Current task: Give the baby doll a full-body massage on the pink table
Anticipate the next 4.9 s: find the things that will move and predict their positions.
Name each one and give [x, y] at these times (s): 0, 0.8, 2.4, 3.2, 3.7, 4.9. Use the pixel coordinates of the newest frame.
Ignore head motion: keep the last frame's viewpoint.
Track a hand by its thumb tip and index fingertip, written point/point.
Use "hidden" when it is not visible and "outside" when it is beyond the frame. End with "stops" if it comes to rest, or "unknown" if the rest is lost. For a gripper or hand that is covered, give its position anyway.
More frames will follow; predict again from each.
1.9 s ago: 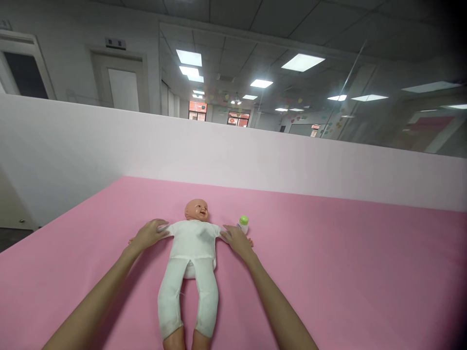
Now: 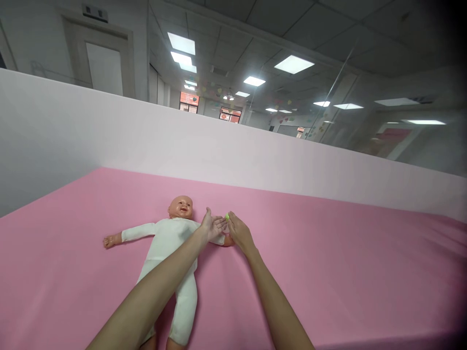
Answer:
left hand: [208, 208]/[221, 215] [174, 214]/[193, 208] [179, 198]/[181, 199] [180, 198]/[180, 202] [184, 200]/[177, 200] [179, 198]/[179, 205]
right hand: [228, 219]/[226, 213] [177, 238]/[190, 214] [194, 198]/[189, 201] [191, 200]/[188, 203] [187, 200]/[189, 201] [192, 199]/[189, 203]

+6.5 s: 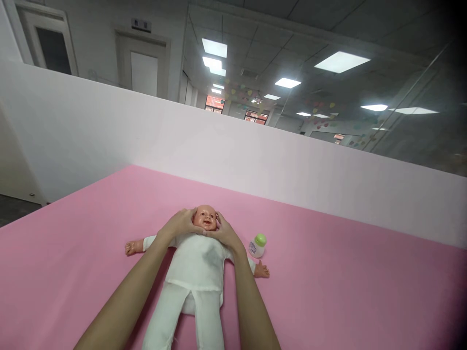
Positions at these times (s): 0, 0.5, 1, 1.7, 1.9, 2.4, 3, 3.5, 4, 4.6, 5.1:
baby doll in white onesie: [196, 276] [196, 277] [196, 277] [196, 275] [196, 273] [194, 275] [192, 281] stops
right hand: [204, 231]/[207, 213] [212, 231]/[212, 211] [203, 232]/[208, 212] [211, 232]/[212, 214] [215, 232]/[213, 240] [250, 265]/[254, 276] [261, 258]/[259, 259] [204, 280]/[194, 274] [266, 258]/[265, 264] [214, 266]/[212, 264] [247, 251]/[250, 256]

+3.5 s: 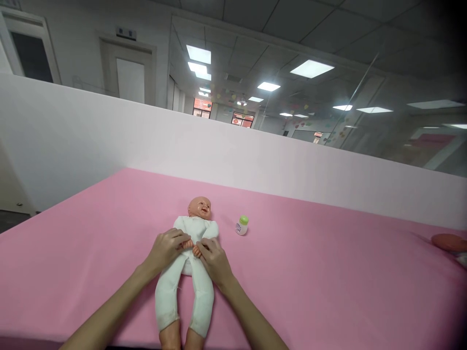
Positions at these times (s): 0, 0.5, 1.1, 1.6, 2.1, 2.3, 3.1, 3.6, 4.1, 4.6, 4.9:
left hand: [190, 243]/[191, 242] [142, 223]/[139, 223] [186, 229]/[187, 227] [165, 217]/[162, 215] [149, 214]/[145, 217] [178, 223]/[176, 220] [140, 225]/[136, 226] [180, 228]/[180, 227] [165, 219]/[161, 218] [146, 219]/[141, 220] [184, 232]/[184, 232]
right hand: [200, 250]/[192, 247] [248, 231]/[248, 238] [207, 238]/[205, 237] [232, 225]/[235, 230] [245, 227]/[246, 235] [218, 230]/[221, 232] [247, 233]/[251, 239] [215, 235]/[217, 236] [236, 227]/[239, 231] [247, 228]/[250, 236] [208, 240]/[209, 241]

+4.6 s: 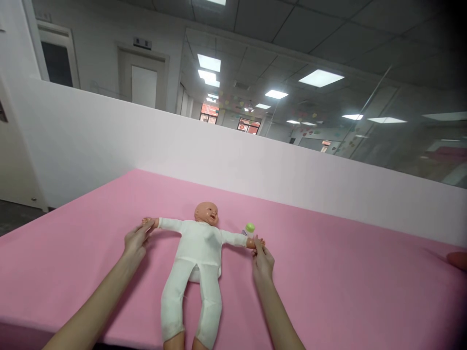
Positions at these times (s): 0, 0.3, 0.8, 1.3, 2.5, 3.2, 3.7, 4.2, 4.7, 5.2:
left hand: [155, 220]/[150, 222] [192, 236]/[192, 236] [172, 222]/[168, 221] [162, 218]/[157, 220] [164, 219]/[159, 219] [190, 237]/[190, 236] [155, 225]/[151, 226] [157, 224]/[156, 218] [233, 221]/[241, 227] [233, 219]/[243, 224]
right hand: [255, 236]/[257, 244] [216, 246]/[216, 247] [242, 235]/[245, 239] [251, 234]/[253, 244] [253, 237]/[254, 246] [222, 246]/[222, 244] [252, 244]/[253, 254] [253, 246]/[254, 252] [254, 233]/[251, 225] [247, 233]/[247, 222]

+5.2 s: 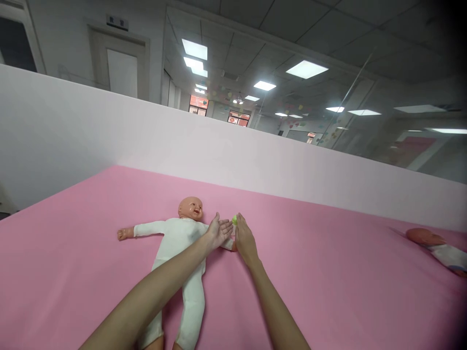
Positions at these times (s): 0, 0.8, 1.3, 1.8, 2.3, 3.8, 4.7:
left hand: [219, 213]/[229, 217] [182, 211]/[202, 205] [179, 229]/[174, 219] [159, 225]/[150, 212] [183, 232]/[178, 219] [151, 229]/[147, 220] [132, 219]/[129, 217]
right hand: [232, 226]/[233, 215] [180, 235]/[193, 210] [200, 233]/[204, 225] [219, 232]/[225, 224] [193, 234]/[199, 224] [222, 238]/[224, 232] [237, 233]/[238, 236]

